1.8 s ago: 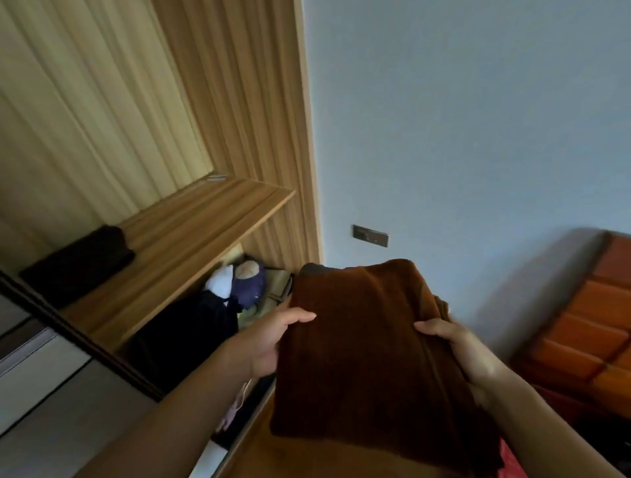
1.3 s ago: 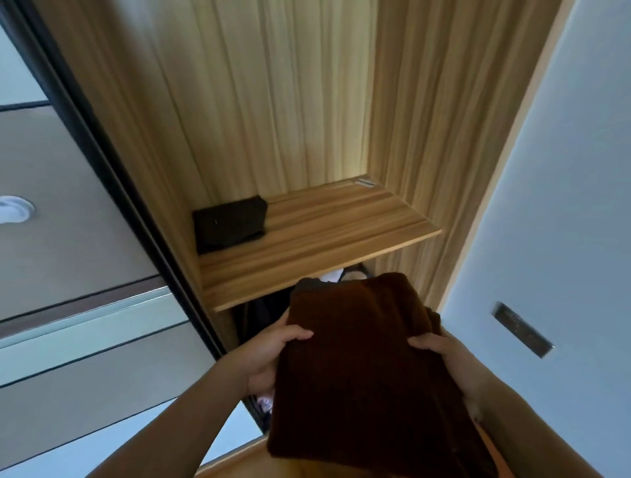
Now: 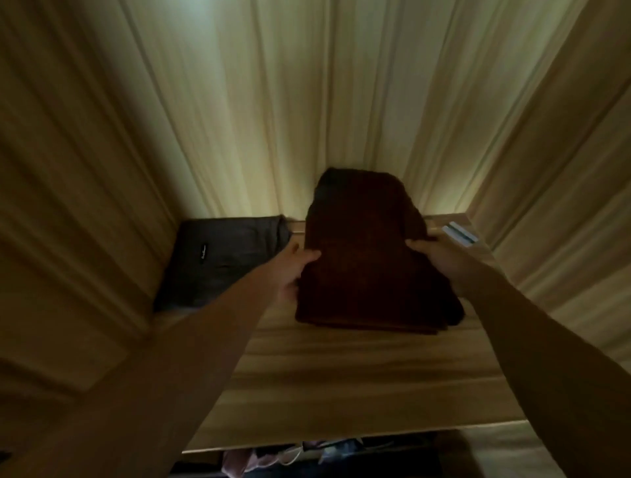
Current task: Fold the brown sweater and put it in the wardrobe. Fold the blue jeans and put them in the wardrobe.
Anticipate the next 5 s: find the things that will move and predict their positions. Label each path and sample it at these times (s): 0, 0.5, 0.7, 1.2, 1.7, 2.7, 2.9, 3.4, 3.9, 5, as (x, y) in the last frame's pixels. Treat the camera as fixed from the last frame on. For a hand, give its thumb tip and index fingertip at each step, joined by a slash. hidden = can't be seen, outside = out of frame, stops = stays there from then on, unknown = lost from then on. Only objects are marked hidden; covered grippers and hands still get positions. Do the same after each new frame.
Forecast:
folded brown sweater: (370, 254) (366, 273) (364, 272) (355, 268) (355, 268) (355, 268) (355, 268) hidden hidden hidden
left hand: (323, 254)/(312, 245) (334, 317)/(319, 280) (332, 288)/(314, 259) (346, 265)/(335, 240) (339, 276)/(331, 250) outside unknown
right hand: (400, 240)/(403, 239) (401, 287)/(410, 257) (393, 272)/(402, 246) (370, 262)/(380, 240) (371, 263)/(380, 244) outside outside unknown

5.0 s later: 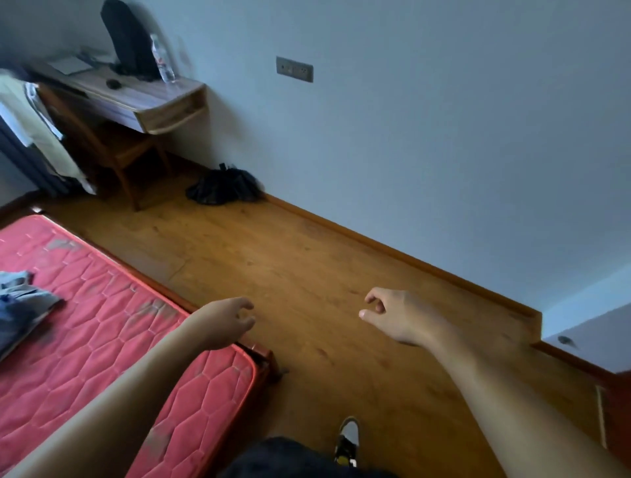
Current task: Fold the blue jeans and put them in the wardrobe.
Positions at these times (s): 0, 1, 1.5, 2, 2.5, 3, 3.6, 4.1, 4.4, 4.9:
blue jeans: (14, 313) (14, 313) (14, 313) (14, 313) (14, 313) (14, 313) outside outside outside outside
left hand: (254, 317)/(251, 306) (176, 175)/(169, 179) (123, 160)/(115, 169) (50, 186)/(41, 199) outside outside outside outside outside outside
right hand: (358, 309)/(364, 298) (217, 144)/(217, 145) (136, 126)/(135, 131) (50, 150)/(49, 157) outside outside outside outside outside outside

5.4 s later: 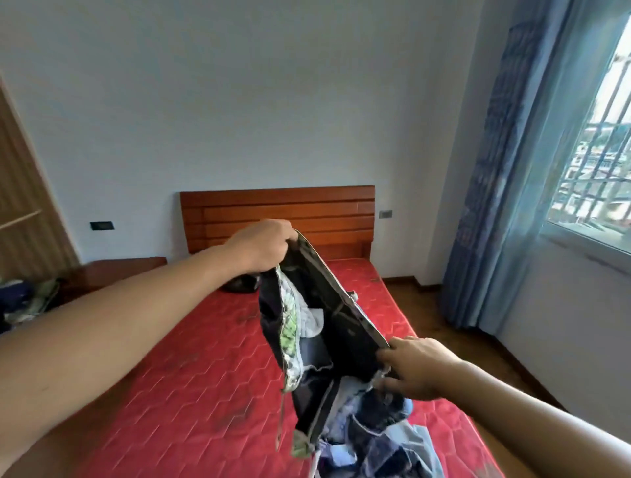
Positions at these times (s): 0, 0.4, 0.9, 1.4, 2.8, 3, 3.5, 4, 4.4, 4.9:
blue jeans: (330, 365) (266, 349) (246, 353) (258, 334) (257, 380) (248, 389) (210, 387) (230, 393) (255, 400) (208, 395)
left hand: (275, 242)/(291, 254) (203, 314)/(201, 281) (142, 275)/(139, 284) (160, 226)/(146, 239) (236, 310)/(238, 303) (229, 307)/(241, 303) (218, 301)/(242, 296) (181, 312)/(220, 307) (184, 331)/(187, 328) (174, 322)/(178, 325)
right hand: (376, 382)/(383, 364) (355, 313)/(356, 314) (331, 259)/(329, 262) (325, 213)/(344, 226) (273, 280)/(272, 297) (282, 290)/(282, 287) (276, 339)/(295, 339) (250, 302)/(262, 304) (251, 315)/(279, 320) (270, 353)/(279, 348)

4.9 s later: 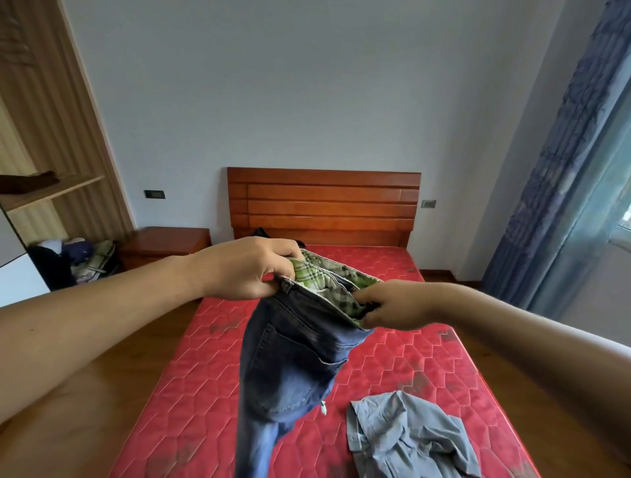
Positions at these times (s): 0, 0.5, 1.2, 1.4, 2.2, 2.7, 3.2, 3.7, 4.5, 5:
blue jeans: (294, 355) (297, 357) (315, 354) (301, 344) (334, 326) (297, 313) (314, 305) (313, 273) (288, 280) (249, 282)
left hand: (273, 284)/(279, 287) (263, 291)/(248, 287) (289, 277)/(277, 273) (280, 263)/(268, 257) (283, 227)/(294, 199) (265, 205)/(283, 130) (296, 202)/(296, 187) (330, 169)/(329, 152) (298, 155)/(297, 139) (235, 166)/(239, 152)
right hand: (361, 323)/(368, 320) (332, 285)/(355, 290) (380, 279)/(389, 283) (373, 266)/(368, 271) (393, 200)/(394, 173) (336, 235)/(335, 217) (355, 300)/(351, 288) (391, 262)/(376, 257) (371, 255)/(355, 229) (296, 266)/(290, 248)

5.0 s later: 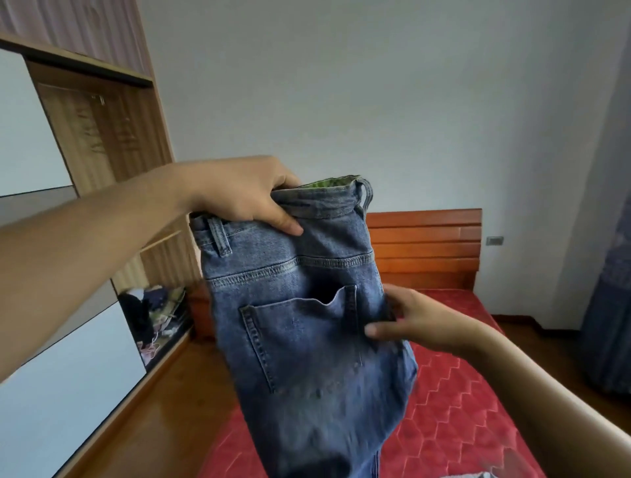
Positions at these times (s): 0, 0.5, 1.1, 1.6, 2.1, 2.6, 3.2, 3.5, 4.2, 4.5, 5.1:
blue jeans: (311, 340) (316, 360) (354, 355) outside outside outside outside outside outside outside outside
left hand: (302, 235)/(305, 221) (223, 270)/(236, 254) (249, 230)/(236, 215) (308, 388)/(325, 395) (325, 457)/(324, 444) outside outside outside outside outside outside
right hand: (363, 330)/(355, 309) (330, 255)/(325, 246) (401, 239)/(421, 213) (407, 396)/(384, 394) (383, 463)/(381, 464) outside outside outside outside outside outside

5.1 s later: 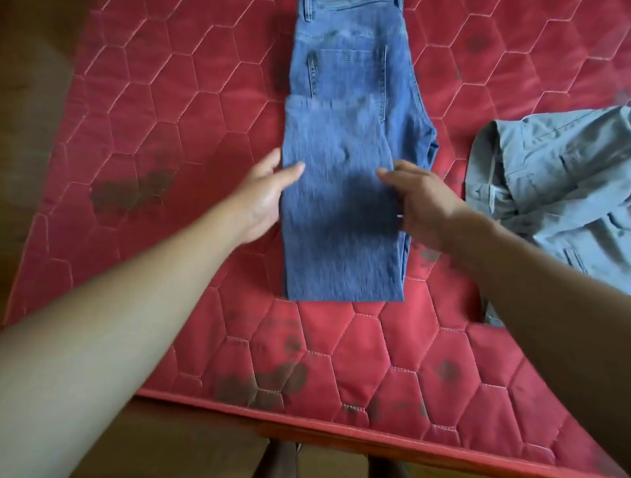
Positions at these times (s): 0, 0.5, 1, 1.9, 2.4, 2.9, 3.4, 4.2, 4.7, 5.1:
blue jeans: (349, 163) (352, 188) (353, 204) (352, 193) (353, 193) (353, 193) (353, 193) (352, 234) (350, 233) (354, 217)
left hand: (302, 173)/(304, 158) (308, 313)/(306, 299) (329, 237)/(319, 205) (321, 179)/(317, 157) (337, 132)/(331, 100) (336, 104)/(327, 71) (302, 265)/(295, 256) (314, 353)/(298, 340) (310, 203)/(310, 208) (317, 102)/(314, 111)
right hand: (374, 176)/(377, 177) (378, 315)/(377, 314) (351, 228)/(360, 192) (373, 178)/(370, 157) (354, 131)/(357, 103) (350, 103)/(361, 72) (378, 274)/(393, 259) (363, 360)/(360, 357) (354, 197)/(362, 211) (358, 103)/(364, 116)

